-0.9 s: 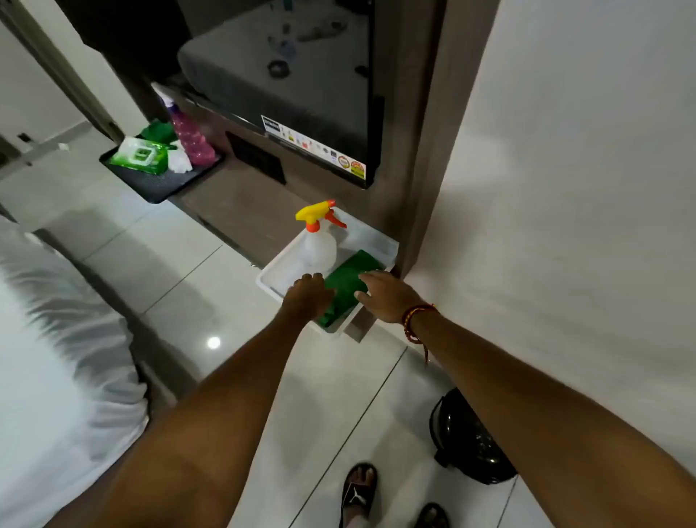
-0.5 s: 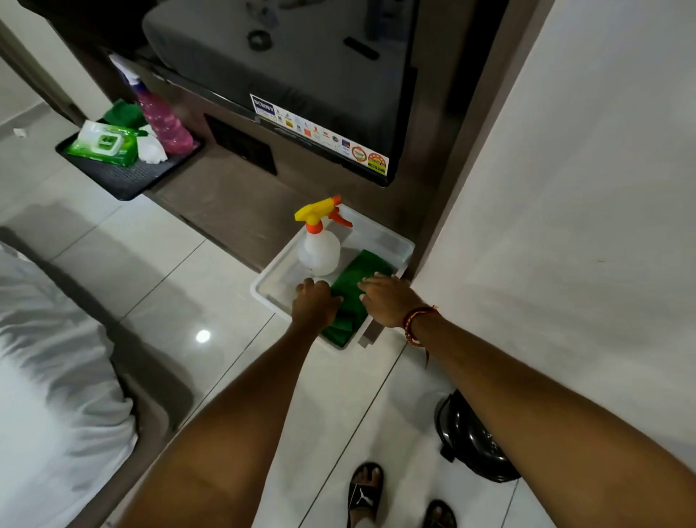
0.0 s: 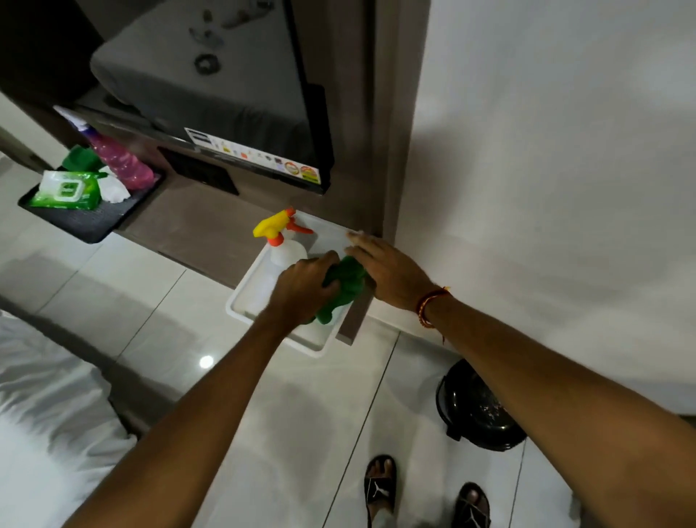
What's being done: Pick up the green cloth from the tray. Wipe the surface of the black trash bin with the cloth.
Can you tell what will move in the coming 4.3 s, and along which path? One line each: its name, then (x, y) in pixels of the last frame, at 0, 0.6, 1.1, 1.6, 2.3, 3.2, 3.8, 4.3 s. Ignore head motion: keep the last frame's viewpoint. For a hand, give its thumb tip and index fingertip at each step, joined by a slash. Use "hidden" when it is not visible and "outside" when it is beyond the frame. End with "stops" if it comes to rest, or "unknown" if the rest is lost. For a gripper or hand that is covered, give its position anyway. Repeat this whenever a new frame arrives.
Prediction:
folded green cloth: (344, 283) (484, 377) (494, 420) (503, 413) (506, 382) (511, 379) (531, 387) (498, 380)
left hand: (338, 275)/(338, 267) (468, 362)/(464, 345) (479, 409)/(472, 397) (479, 407)/(476, 388) (468, 414)/(460, 387) (475, 412)/(468, 385) stops
right hand: (362, 274)/(348, 245) (506, 376)/(510, 365) (515, 426)/(520, 420) (485, 421)/(489, 403) (493, 385)/(499, 370) (495, 383)/(499, 367) (519, 382)/(530, 373) (484, 387)/(486, 370)

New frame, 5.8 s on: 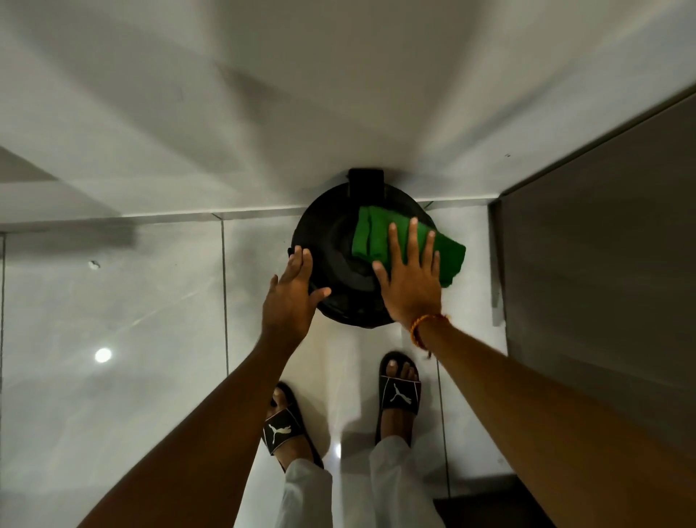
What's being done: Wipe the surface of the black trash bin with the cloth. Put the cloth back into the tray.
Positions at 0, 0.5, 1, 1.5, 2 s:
folded green cloth: (408, 246) (359, 274) (53, 168) hidden hidden
left hand: (328, 287)/(306, 250) (323, 266)/(319, 265) outside unknown
right hand: (378, 262)/(398, 229) (330, 302)/(345, 255) (188, 91)/(190, 143) unknown

